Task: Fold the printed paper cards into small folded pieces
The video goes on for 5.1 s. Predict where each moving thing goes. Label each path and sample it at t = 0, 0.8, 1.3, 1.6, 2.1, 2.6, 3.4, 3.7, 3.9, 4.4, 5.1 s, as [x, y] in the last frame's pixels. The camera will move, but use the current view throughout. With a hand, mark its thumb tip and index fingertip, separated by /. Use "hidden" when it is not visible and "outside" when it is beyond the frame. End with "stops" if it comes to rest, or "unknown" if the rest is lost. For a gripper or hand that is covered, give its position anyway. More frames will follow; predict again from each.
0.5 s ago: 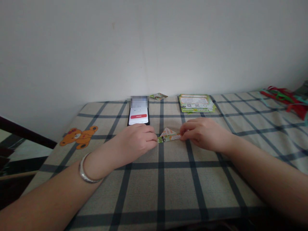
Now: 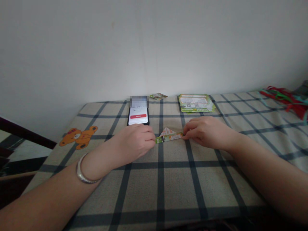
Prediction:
folded printed paper card: [168, 135] [167, 135] [167, 135] [165, 137] [164, 138] [165, 138] [163, 139] [162, 136] stops
right hand: [190, 136]/[183, 141] [183, 132]/[181, 131] [177, 138]/[174, 134] [177, 139]/[172, 135] [176, 138]/[171, 136] [175, 139]/[173, 139] [171, 139]/[170, 140] [170, 138]/[170, 136] [172, 136]/[172, 133] [176, 135]/[175, 133] [173, 136]/[171, 134]

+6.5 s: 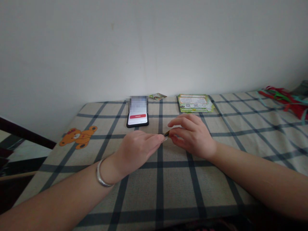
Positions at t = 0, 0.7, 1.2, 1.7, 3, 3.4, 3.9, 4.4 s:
folded printed paper card: [166, 135] [166, 134] [165, 135] [165, 136] [163, 136] [160, 135] [161, 129] [162, 128]
left hand: [161, 142]/[161, 141] [162, 141]/[159, 142] [161, 140]/[158, 142] [163, 141]/[160, 143] [161, 138]/[160, 138] [161, 137]/[159, 134] [156, 134]/[158, 133] [154, 134]/[158, 132]
right hand: [172, 136]/[170, 135] [173, 133]/[172, 133] [172, 135]/[170, 137] [170, 138]/[169, 140] [170, 138]/[168, 137] [171, 136]/[169, 138] [176, 130]/[172, 131] [177, 127]/[172, 127]

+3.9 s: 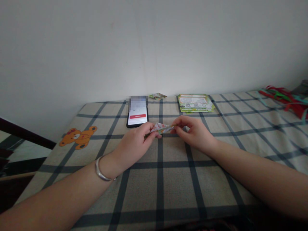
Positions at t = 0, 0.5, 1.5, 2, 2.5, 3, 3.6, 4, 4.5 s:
folded printed paper card: [161, 128] [162, 127] [162, 132] [160, 133] [159, 134] [159, 134] [163, 132] [162, 132] [158, 133]
left hand: [156, 133]/[158, 132] [154, 133]/[158, 131] [152, 137]/[165, 133] [156, 135]/[162, 132] [153, 133]/[159, 131] [156, 133]/[157, 134] stops
right hand: [176, 129]/[172, 130] [177, 126]/[172, 126] [173, 126]/[171, 121] [167, 140]/[163, 138] [165, 152]/[162, 137] [168, 141]/[162, 137] [172, 132]/[167, 131] [173, 134]/[172, 135] [171, 134]/[169, 132]

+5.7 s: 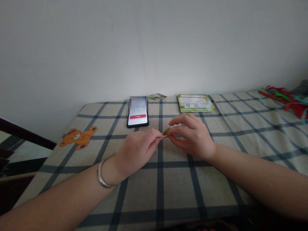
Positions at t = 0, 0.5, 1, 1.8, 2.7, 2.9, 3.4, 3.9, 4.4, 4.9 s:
folded printed paper card: [165, 134] [164, 136] [163, 137] [163, 137] [163, 134] [163, 133] [161, 135] [159, 135] stops
right hand: [171, 135]/[170, 135] [171, 135]/[170, 135] [169, 136]/[168, 136] [169, 138]/[169, 137] [170, 133]/[173, 132] [168, 133]/[170, 129] [168, 136]/[167, 136] [171, 136]/[167, 136] [172, 136]/[166, 138] [167, 135]/[168, 141]

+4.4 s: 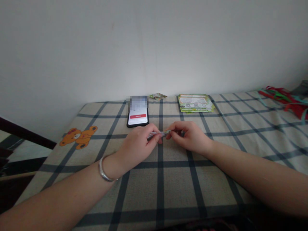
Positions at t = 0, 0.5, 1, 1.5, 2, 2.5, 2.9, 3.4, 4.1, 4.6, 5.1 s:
left hand: [159, 135]/[159, 138] [160, 136]/[159, 140] [160, 137]/[160, 142] [160, 137]/[160, 143] [159, 137]/[159, 141] [158, 135]/[158, 139] [159, 136]/[160, 139] [158, 134]/[158, 136] [158, 135]/[160, 128] [154, 132]/[156, 124] [156, 132]/[153, 126]
right hand: [172, 135]/[166, 137] [167, 133]/[168, 140] [167, 138]/[170, 139] [169, 139]/[171, 139] [170, 137]/[169, 137] [171, 133]/[167, 135] [166, 134]/[168, 136] [170, 129]/[170, 130] [172, 124]/[170, 125] [171, 125]/[170, 122] [167, 138]/[160, 133]

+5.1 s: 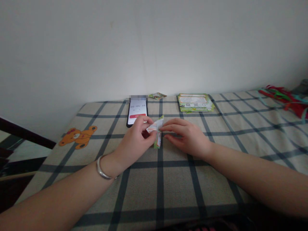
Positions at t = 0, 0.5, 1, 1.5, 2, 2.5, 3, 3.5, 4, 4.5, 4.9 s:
folded printed paper card: [157, 130] [157, 127] [160, 127] [160, 130] [158, 135] [157, 134] [158, 134] [157, 134] [157, 137] [157, 138] [155, 136]
left hand: [156, 132]/[153, 126] [157, 131]/[157, 127] [157, 133]/[159, 123] [156, 130]/[158, 127] [162, 137]/[160, 137] [160, 135]/[160, 136] [159, 135]/[161, 136] [161, 135]/[162, 137] [162, 137]/[163, 141] [161, 137]/[162, 141] [159, 135]/[161, 139]
right hand: [167, 137]/[159, 132] [163, 145]/[160, 130] [171, 132]/[171, 132] [171, 131]/[172, 133] [167, 135]/[171, 136] [166, 135]/[168, 135] [167, 133]/[167, 135] [166, 137]/[168, 137] [170, 139]/[170, 140] [169, 140]/[169, 140] [170, 138]/[169, 138]

